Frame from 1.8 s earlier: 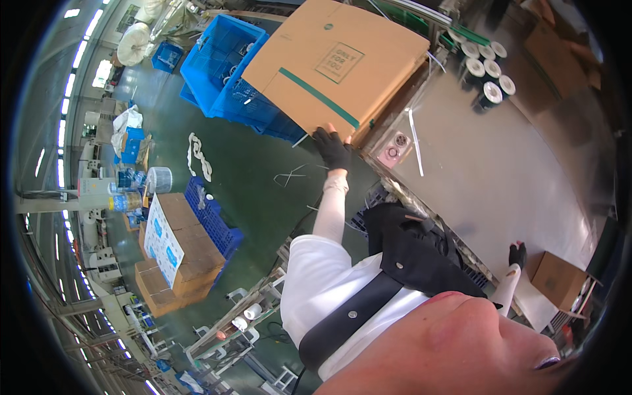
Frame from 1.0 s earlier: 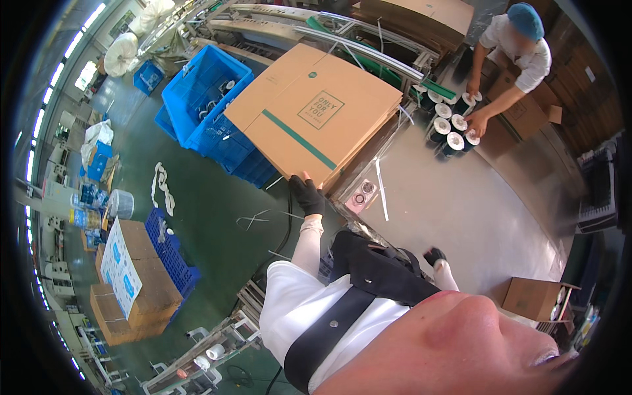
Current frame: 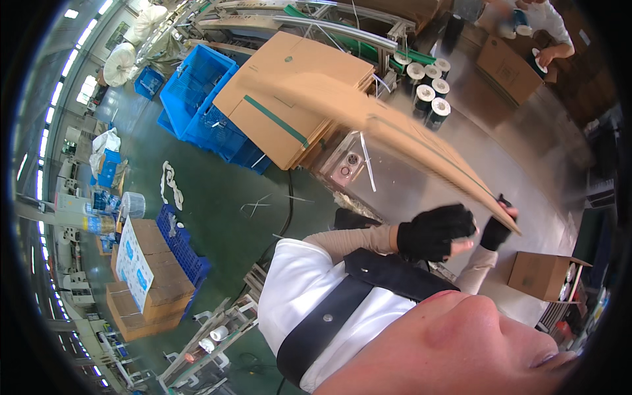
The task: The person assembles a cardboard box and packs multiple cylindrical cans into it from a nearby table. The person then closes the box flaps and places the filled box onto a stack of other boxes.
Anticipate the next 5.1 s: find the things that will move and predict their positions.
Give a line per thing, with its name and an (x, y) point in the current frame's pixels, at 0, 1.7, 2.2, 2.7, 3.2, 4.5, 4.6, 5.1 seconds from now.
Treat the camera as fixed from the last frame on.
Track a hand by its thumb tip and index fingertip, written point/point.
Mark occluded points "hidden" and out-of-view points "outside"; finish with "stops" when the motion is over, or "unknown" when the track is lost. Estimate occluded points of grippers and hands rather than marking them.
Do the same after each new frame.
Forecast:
brown cardboard box: (395, 133) (465, 176) (460, 189) (460, 190) (418, 167) (470, 212) (471, 216) (444, 246)
left hand: (460, 243)/(471, 243) (406, 153)/(415, 135) (415, 198)/(416, 179) (425, 169)/(428, 132) (356, 100)/(359, 95) (420, 148)/(416, 135) (422, 153)/(418, 139) (455, 208)/(459, 183)
right hand: (506, 212)/(503, 209) (514, 225)/(528, 220) (499, 211)/(507, 205) (497, 232)/(507, 222) (452, 218)/(447, 222) (409, 194)/(413, 196) (408, 196)/(413, 198) (377, 237)/(382, 226)

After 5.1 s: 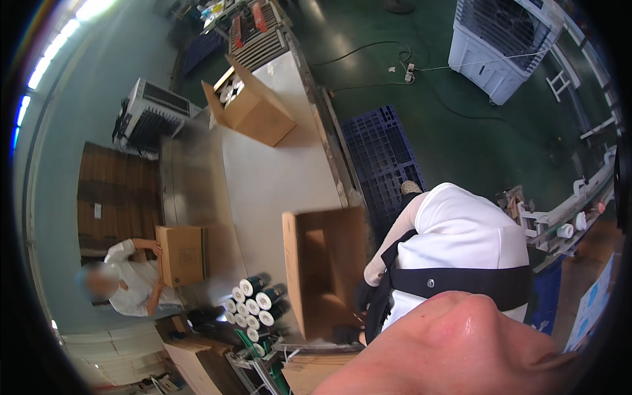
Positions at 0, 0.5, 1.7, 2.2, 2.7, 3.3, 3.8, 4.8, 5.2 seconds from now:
brown cardboard box: (326, 275) (341, 224) (341, 224) (341, 224) (341, 224) (341, 224) (341, 224) (341, 224) (345, 254)
large white air cooler: (502, 47) (502, 47) (502, 47) (502, 26) (501, 27) (500, 32) (502, 34) hidden hidden
left hand: (300, 281)/(286, 290) (322, 145)/(295, 147) outside outside outside outside outside (409, 194)/(409, 199) (359, 206)/(357, 227)
right hand: (373, 304)/(364, 308) (387, 118)/(382, 117) (511, 24)/(517, 22) (534, 9)/(542, 6) outside/(539, 1) (532, 0)/outside (534, 2)/outside (429, 81)/(419, 82) (386, 80)/(386, 81)

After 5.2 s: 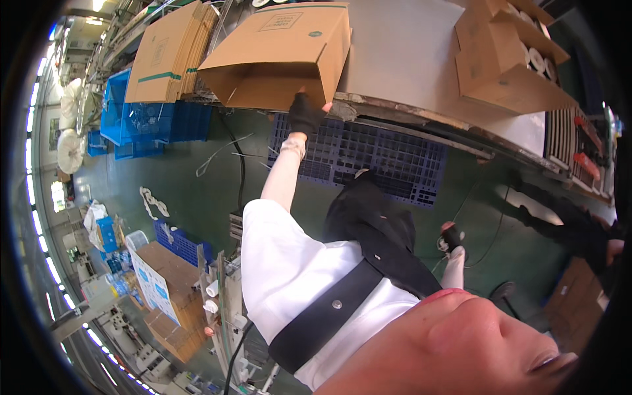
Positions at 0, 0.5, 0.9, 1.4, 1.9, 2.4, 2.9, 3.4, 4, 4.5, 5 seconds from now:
brown cardboard box: (281, 57) (323, 49) (359, 45) (288, 17) (333, 33) (331, 24) (332, 50) (307, 43) (328, 28) stops
pair of blue-wrapped rolls: hidden hidden hidden hidden hidden hidden hidden outside outside outside (302, 4)
left hand: (338, 101)/(319, 88) (412, 79)/(402, 74) (292, 17)/outside (228, 22)/(228, 27) (258, 24)/(265, 30) (261, 23)/(261, 28) (298, 6)/(291, 11) (303, 2)/(300, 10) outside outside (288, 11)/(291, 2)
right hand: (447, 230)/(447, 230) (441, 90)/(444, 74) (425, 38)/(424, 22) outside (426, 18)/(428, 35) (430, 31)/(431, 46) (429, 54)/(440, 63) (344, 4)/(360, 8) outside outside (389, 13)/(388, 5)

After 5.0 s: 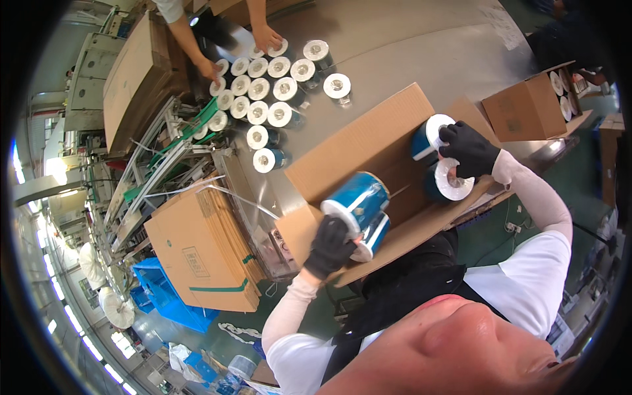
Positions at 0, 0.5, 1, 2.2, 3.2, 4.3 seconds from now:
pair of blue-wrapped rolls: (442, 158) (386, 215) (380, 202) stops
pair of blue-wrapped rolls: (265, 149) (265, 149) (263, 148) (293, 191) (394, 184) (394, 184)
pair of blue-wrapped rolls: (338, 89) (338, 89) (338, 87) (344, 78) (418, 173) (418, 173)
pair of blue-wrapped rolls: hidden hidden hidden hidden (262, 132) (282, 133)
pair of blue-wrapped rolls: hidden hidden hidden hidden (298, 141) (322, 109)
left hand: (353, 237)/(350, 227) (371, 227)/(370, 214) (269, 156)/(268, 148) (285, 212)/(281, 200) (295, 184)/(296, 175) (284, 143)/(275, 133)
right hand: (454, 172)/(443, 157) (371, 222)/(368, 213) (339, 86)/(338, 70) (362, 83)/(353, 66) (356, 173)/(354, 170) (334, 95)/(324, 84)

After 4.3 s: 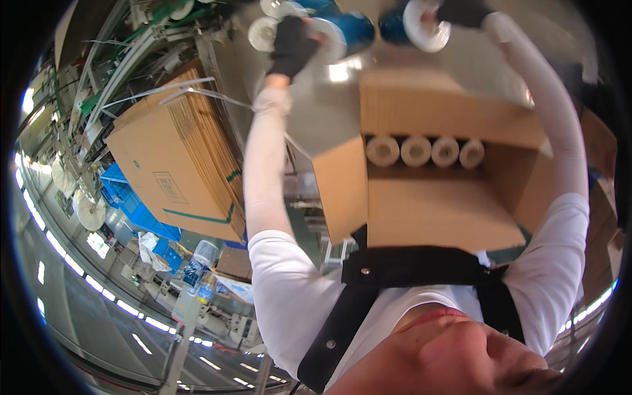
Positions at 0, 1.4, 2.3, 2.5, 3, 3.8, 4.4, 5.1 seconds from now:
pair of blue-wrapped rolls: (321, 25) (369, 166) stops
pair of blue-wrapped rolls: (415, 25) (407, 165) stops
pair of blue-wrapped rolls: hidden (282, 24) (253, 143) (463, 221) (442, 163) (433, 168) stops
pair of blue-wrapped rolls: hidden hidden (532, 83) (547, 273) (477, 170) (463, 179) stops
pair of blue-wrapped rolls: hidden hidden hidden hidden hidden outside (288, 93) (285, 94)
left hand: (318, 38)/(308, 20) (304, 25)/(279, 19) (236, 165)/(238, 121) (437, 221)/(453, 203) (436, 165)/(447, 149) outside (301, 102)/(296, 86) (301, 98)/(289, 87)
right hand: (435, 13)/outside outside (544, 94)/(541, 54) (564, 253)/(573, 222) (464, 163)/(464, 150) (346, 98)/(357, 97) (345, 3)/outside outside

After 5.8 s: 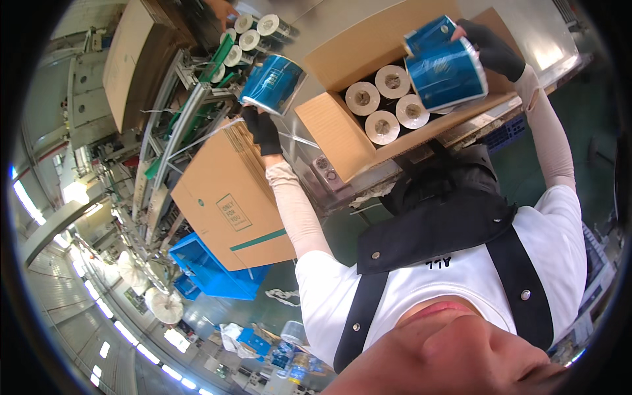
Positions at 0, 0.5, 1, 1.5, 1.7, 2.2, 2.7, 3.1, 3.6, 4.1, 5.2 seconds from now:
pair of blue-wrapped rolls: (271, 87) (354, 132) (361, 124) stops
pair of blue-wrapped rolls: (444, 64) (396, 109) (406, 108) (396, 101) stops
pair of blue-wrapped rolls: hidden hidden hidden hidden hidden (233, 64) (247, 57) (260, 54) (313, 109) (312, 103) (272, 29)
pair of blue-wrapped rolls: hidden hidden hidden hidden hidden hidden hidden hidden (251, 36) (260, 33) outside
left hand: (259, 106)/(251, 100) (360, 141)/(362, 124) (319, 92)/(322, 89) (289, 78)/(288, 75) (304, 75)/(300, 75) (283, 88)/(276, 87) (262, 53)/(256, 46) (268, 48)/(262, 44) (325, 114)/(318, 106) (328, 105)/(319, 98) (274, 44)/(250, 46)
right hand: (460, 57)/(449, 37) (370, 126)/(366, 116) (372, 107)/(363, 97) (352, 72)/(358, 69) (352, 75)/(355, 72) (346, 72)/(350, 70) (345, 73)/(347, 71) (346, 72)/(349, 71) (351, 69)/(358, 69) (261, 35)/(259, 23) outside

